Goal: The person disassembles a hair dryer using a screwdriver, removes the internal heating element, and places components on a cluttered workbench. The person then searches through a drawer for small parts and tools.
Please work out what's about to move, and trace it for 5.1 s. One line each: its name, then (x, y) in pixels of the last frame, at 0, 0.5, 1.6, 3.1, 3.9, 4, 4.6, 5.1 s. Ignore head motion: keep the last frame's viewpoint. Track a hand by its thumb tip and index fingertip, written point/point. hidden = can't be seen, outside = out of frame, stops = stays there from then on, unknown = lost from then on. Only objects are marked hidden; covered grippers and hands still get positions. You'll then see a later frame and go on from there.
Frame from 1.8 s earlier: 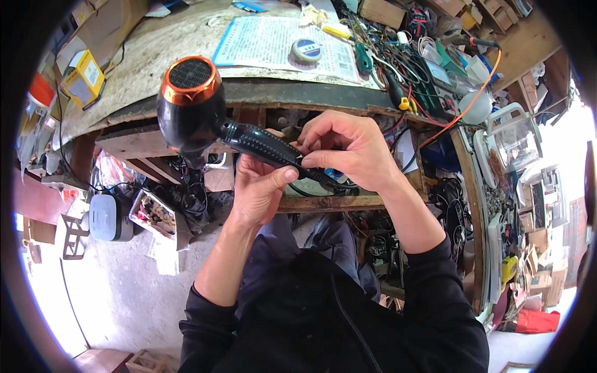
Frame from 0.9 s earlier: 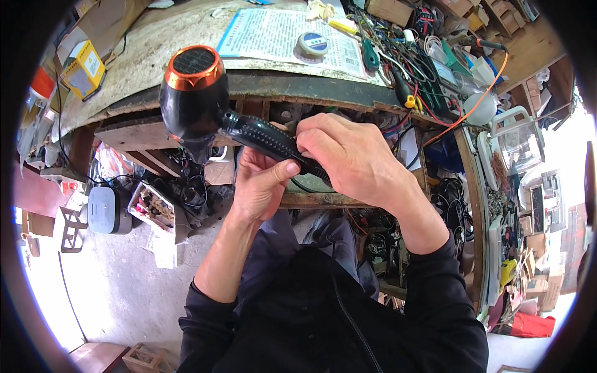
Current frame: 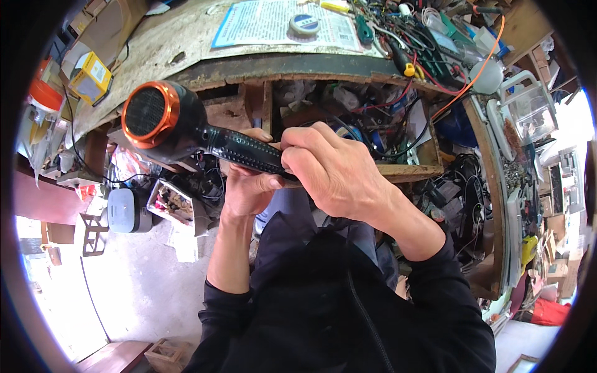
black and orange hair dryer: (188, 132) (168, 145) (204, 107) (223, 101) stops
left hand: (281, 188)/(264, 131) (262, 185)/(242, 137) (290, 143)/(276, 108) (311, 151)/(307, 115) (311, 143)/(300, 108) (311, 143)/(298, 111) (310, 143)/(299, 116) (306, 141)/(294, 109)
right hand: (294, 172)/(298, 162) (282, 173)/(277, 166) (320, 47)/(321, 46) (246, 98)/(246, 89) (260, 107)/(249, 94) (263, 114)/(246, 91) (267, 122)/(252, 99) (260, 102)/(251, 83)

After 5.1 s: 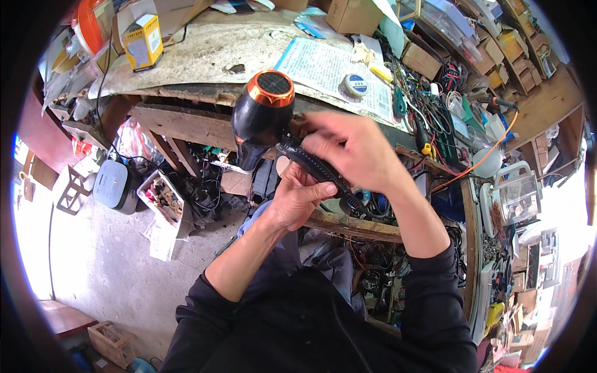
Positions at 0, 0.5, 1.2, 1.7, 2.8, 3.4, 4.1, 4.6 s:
small yellow screwdriver: (380, 73) (376, 72) (388, 127) (373, 138) (375, 147) (374, 144) (369, 150) (376, 149)
right hand: (310, 144)/(304, 123) (386, 76)/(385, 75) (370, 147)/(413, 88) (355, 159)/(388, 105) (347, 161)/(377, 100) (349, 156)/(375, 101) (351, 160)/(363, 106) (353, 161)/(369, 105)

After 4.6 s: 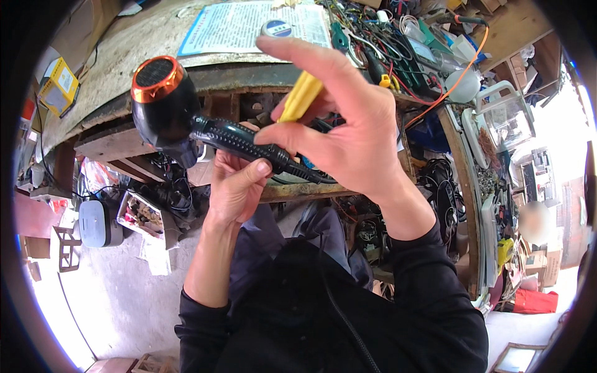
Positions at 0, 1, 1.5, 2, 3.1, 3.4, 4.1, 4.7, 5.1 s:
black and orange hair dryer: (179, 118) (177, 121) (179, 119) (184, 119) (192, 121) (192, 121) (188, 122) (186, 120) (182, 126)
small yellow screwdriver: (298, 103) (292, 104) (302, 101) (295, 101) (236, 66) (226, 67) (224, 62) (218, 64) (292, 9)
left hand: (264, 164)/(254, 128) (267, 167)/(256, 127) (269, 166)/(257, 125) (275, 169)/(265, 133) (284, 165)/(266, 120) (285, 166)/(268, 121) (279, 163)/(264, 122) (273, 165)/(265, 131) (271, 170)/(260, 134)
right hand: (277, 126)/(263, 48) (281, 123)/(267, 49) (288, 126)/(276, 62) (283, 122)/(279, 56) (215, 89)/(231, 37) (214, 86)/(214, 30) (218, 73)/(211, 15) (207, 85)/(217, 31) (284, 29)/(305, 2)

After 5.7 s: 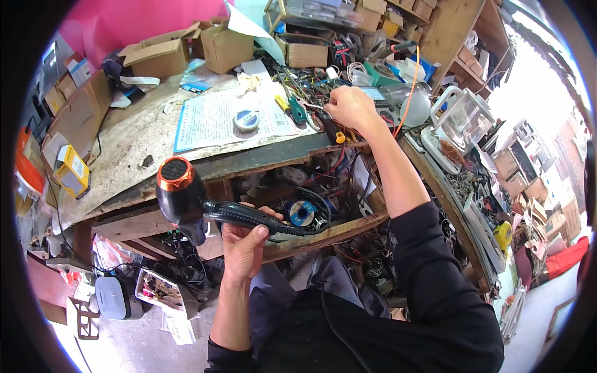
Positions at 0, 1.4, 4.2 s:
long screwdriver with black and yellow handle: (330, 127) hidden (208, 92)

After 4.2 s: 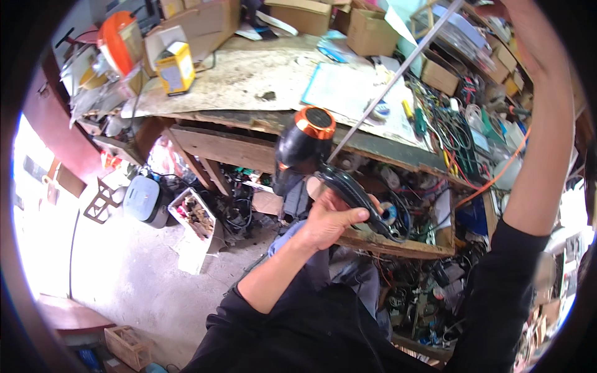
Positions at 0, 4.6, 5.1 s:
left hand: (366, 217)/(365, 193) (359, 214)/(357, 184) (358, 216)/(356, 186)

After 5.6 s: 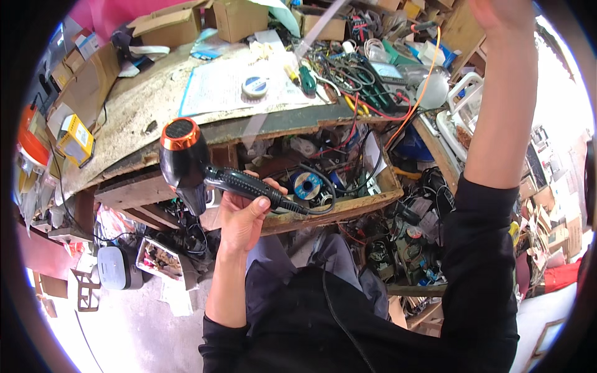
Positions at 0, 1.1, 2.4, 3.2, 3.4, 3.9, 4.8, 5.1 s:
black and orange hair dryer: (195, 170) (89, 127) hidden (34, 134) (39, 132) (41, 119) (76, 136) (75, 158)
long screwdriver with black and yellow handle: (303, 47) (358, 92) stops
black power cord with plug: (332, 191) (263, 206) hidden (242, 161) (265, 159) (396, 111) (380, 160) (381, 147)
left hand: (269, 202)/(258, 175) (128, 191)/(129, 161) unknown

